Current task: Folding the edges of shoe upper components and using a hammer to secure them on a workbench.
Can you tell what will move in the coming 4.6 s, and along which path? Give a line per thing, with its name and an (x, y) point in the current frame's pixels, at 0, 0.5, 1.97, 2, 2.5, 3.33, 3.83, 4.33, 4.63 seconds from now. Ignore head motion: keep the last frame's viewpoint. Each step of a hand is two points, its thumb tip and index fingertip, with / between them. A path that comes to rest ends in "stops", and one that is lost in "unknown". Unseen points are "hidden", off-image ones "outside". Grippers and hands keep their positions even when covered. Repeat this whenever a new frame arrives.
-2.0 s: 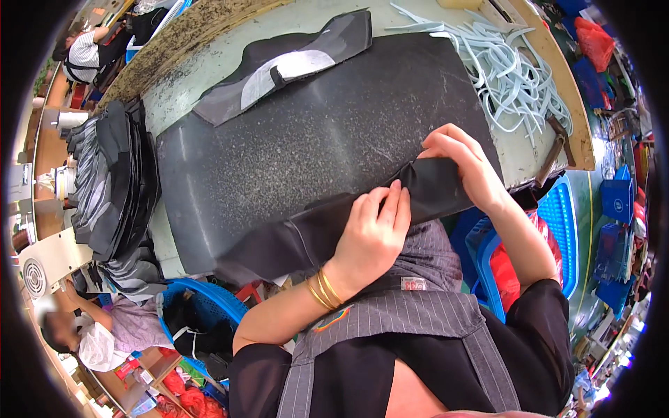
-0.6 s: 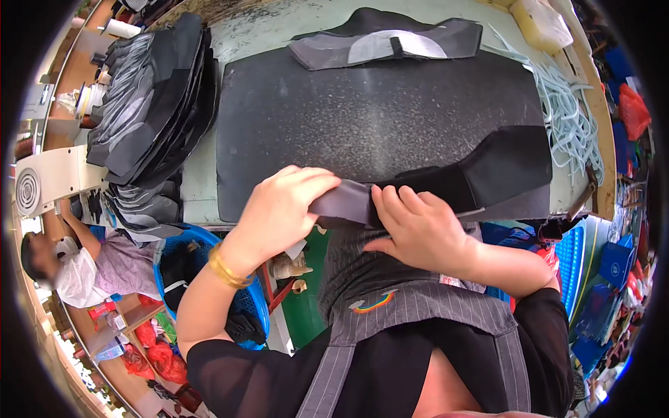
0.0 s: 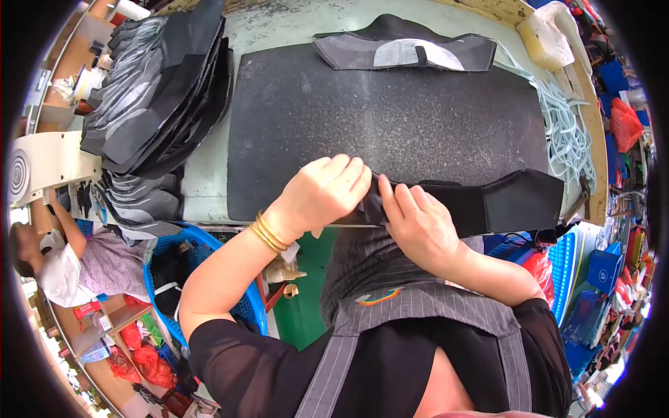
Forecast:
black-lined shoe upper: (439, 201) (435, 203) (425, 193) (424, 187) hidden hidden hidden hidden hidden
black-lined shoe upper with grey and white inside: (410, 48) (410, 48) (410, 48) (410, 48) (410, 48) (411, 158) (431, 167) (432, 180) (428, 176)
light blue foam strip: hidden hidden hidden hidden (514, 71) (511, 130) (496, 202) (417, 210) (432, 214)
left hand: (346, 188)/(357, 172) (334, 180)/(351, 166) (396, 230)/(406, 211) (398, 223)/(407, 207) (348, 90)/(352, 58) (441, 208)/(437, 201) (379, 238)/(394, 214) (368, 244)/(371, 219) (378, 244)/(372, 210)
right hand: (394, 221)/(384, 179) (376, 222)/(365, 181) (431, 231)/(428, 214) (431, 228)/(429, 208) (528, 85)/(527, 81) (574, 162)/(570, 145) (453, 204)/(441, 201) (377, 204)/(383, 202) (392, 204)/(398, 200)

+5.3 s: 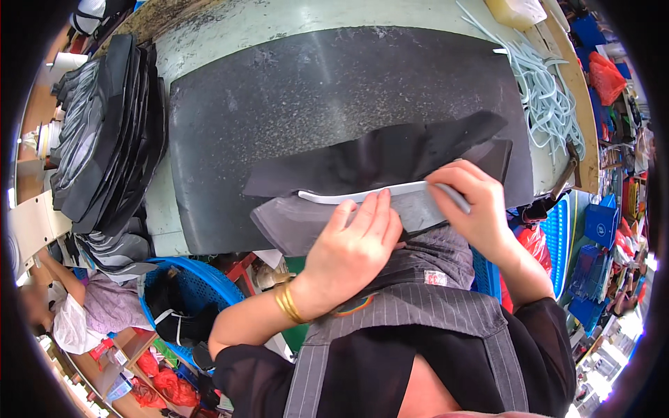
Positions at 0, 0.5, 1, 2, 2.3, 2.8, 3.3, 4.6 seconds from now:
black-lined shoe upper with grey and white inside: (387, 180) (375, 188) (372, 190) (378, 170) (382, 170) (395, 199) (388, 208) (367, 208)
light blue foam strip: (378, 193) (383, 195) (381, 194) (381, 180) (382, 178) hidden hidden hidden
left hand: (398, 245)/(390, 200) (439, 248)/(427, 190) (416, 223)/(421, 192) (412, 224)/(423, 190) (365, 182)/(384, 126) (364, 199)/(364, 193) (363, 213)/(366, 199) (422, 219)/(432, 190)
right hand: (432, 186)/(430, 176) (442, 169)/(449, 164) (461, 150)/(477, 143) (443, 282)/(456, 270) (410, 173)/(413, 125) (431, 201)/(424, 160) (424, 220)/(405, 199) (485, 163)/(481, 131)

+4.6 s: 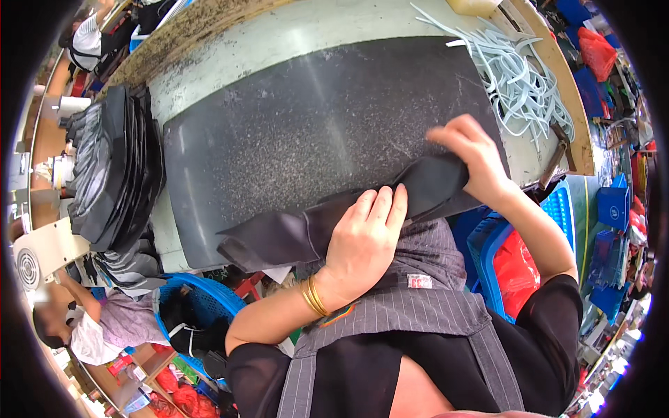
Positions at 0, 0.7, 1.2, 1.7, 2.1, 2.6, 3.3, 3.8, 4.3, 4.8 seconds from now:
black-lined shoe upper with grey and white inside: (334, 219) (331, 210) (339, 217) (356, 220) (354, 222) (348, 209) (358, 215) (360, 220) (356, 219) (354, 219)
left hand: (389, 226)/(394, 197) (387, 168)/(373, 182) (407, 195)/(406, 176) (416, 223)/(420, 185) (378, 254)/(386, 225) (262, 250)/(265, 215) (267, 227)/(275, 210) (262, 224)/(269, 202) (255, 223)/(263, 208) (283, 254)/(278, 228)
right hand: (451, 162)/(438, 130) (410, 218)/(409, 186) (411, 211)/(413, 181) (423, 154)/(434, 141) (418, 241)/(402, 200) (326, 276)/(318, 223) (324, 243)/(296, 208) (307, 245)/(287, 206) (311, 256)/(278, 214) (340, 253)/(320, 234)

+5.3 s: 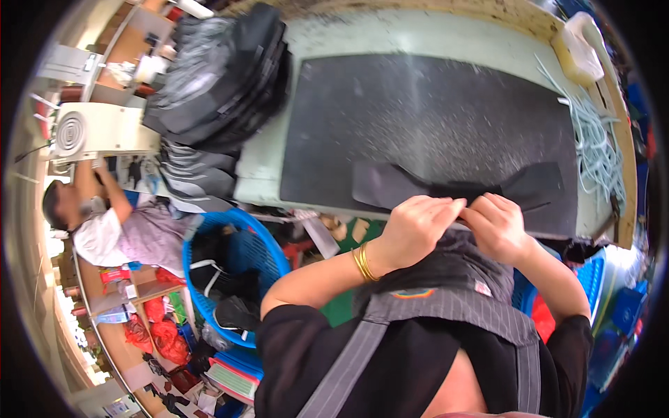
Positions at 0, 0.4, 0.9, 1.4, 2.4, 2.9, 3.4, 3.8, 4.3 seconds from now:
stack of folded black shoe uppers: (240, 84) (240, 84) (240, 84) (246, 76) (241, 54) (239, 77) (184, 158) (234, 262) (218, 253)
stack of grey shoe uppers: (193, 63) (193, 63) (193, 63) (193, 63) (193, 63) (193, 63) (193, 63) (193, 63) (213, 68)
left hand: (444, 222)/(455, 209) (268, 91)/(261, 74) (397, 74)/(386, 49) (240, 119)/(209, 97) (261, 90)/(226, 97) (264, 96)/(238, 102) (227, 178)/(219, 174) (261, 259)/(265, 266) (213, 184)/(201, 178)
right hand: (465, 228)/(462, 211) (541, 167)/(551, 154) (571, 117)/(573, 117) (358, 155)/(358, 159) (266, 102)/(259, 107) (259, 100)/(253, 107) (247, 176)/(244, 156) (266, 260)/(272, 246) (241, 25)/(275, 17)

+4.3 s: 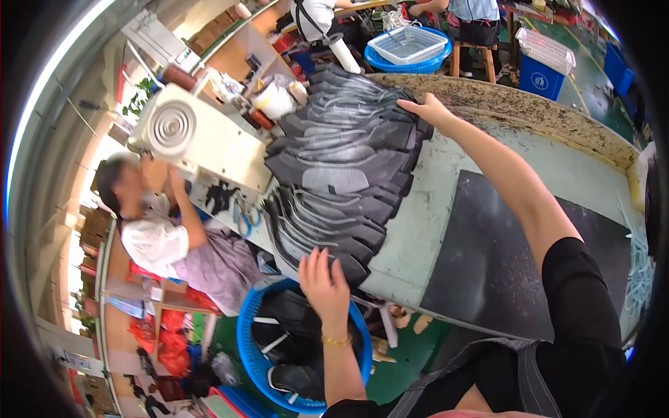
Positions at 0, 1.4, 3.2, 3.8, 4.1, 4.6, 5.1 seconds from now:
stack of grey shoe uppers: (345, 131) (451, 205) (481, 207) stops
grey shoe upper with white patch: (337, 176) (461, 276) (521, 316) (509, 332) stops
rusty hammer: hidden hidden hidden (592, 337) (609, 318) (592, 326) (601, 318)
left hand: (336, 263)/(324, 252) (312, 275)/(301, 267) (567, 309)/(574, 300) (568, 310)/(570, 305) (565, 312)/(572, 310) (564, 316)/(571, 310) (559, 321)/(566, 316)
right hand: (397, 102)/(421, 102) (515, 205)/(521, 173) (619, 345)/(621, 337) (585, 342)/(585, 324) (598, 324)/(600, 308) (588, 328)/(590, 319) (589, 329)/(591, 306)

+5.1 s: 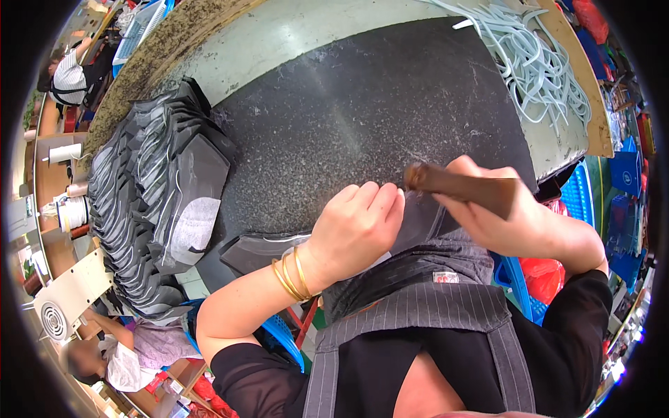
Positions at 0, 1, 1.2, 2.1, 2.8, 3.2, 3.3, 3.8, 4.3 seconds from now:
grey shoe upper with white patch: (350, 246) (370, 230) (372, 226) (394, 203) (382, 215) (370, 224) (367, 234) (357, 245) (349, 250)
rusty hammer: (462, 186) (461, 167) (453, 166) (438, 172) (445, 160) (395, 170) (379, 207) (360, 227) (340, 226)
left hand: (383, 217)/(392, 204) (376, 201)/(391, 190) (372, 198)/(377, 183) (373, 176)/(378, 168) (346, 212)/(350, 201) (330, 225)/(335, 213) (331, 229)/(338, 217) (316, 250)/(320, 238) (297, 259)/(295, 246)
right hand: (445, 213)/(419, 182) (437, 196)/(413, 176) (439, 185)/(429, 164) (431, 175)/(423, 159) (413, 188)/(391, 165) (381, 198)/(361, 178) (396, 209)/(367, 193) (371, 226)/(342, 211) (336, 247)/(301, 240)

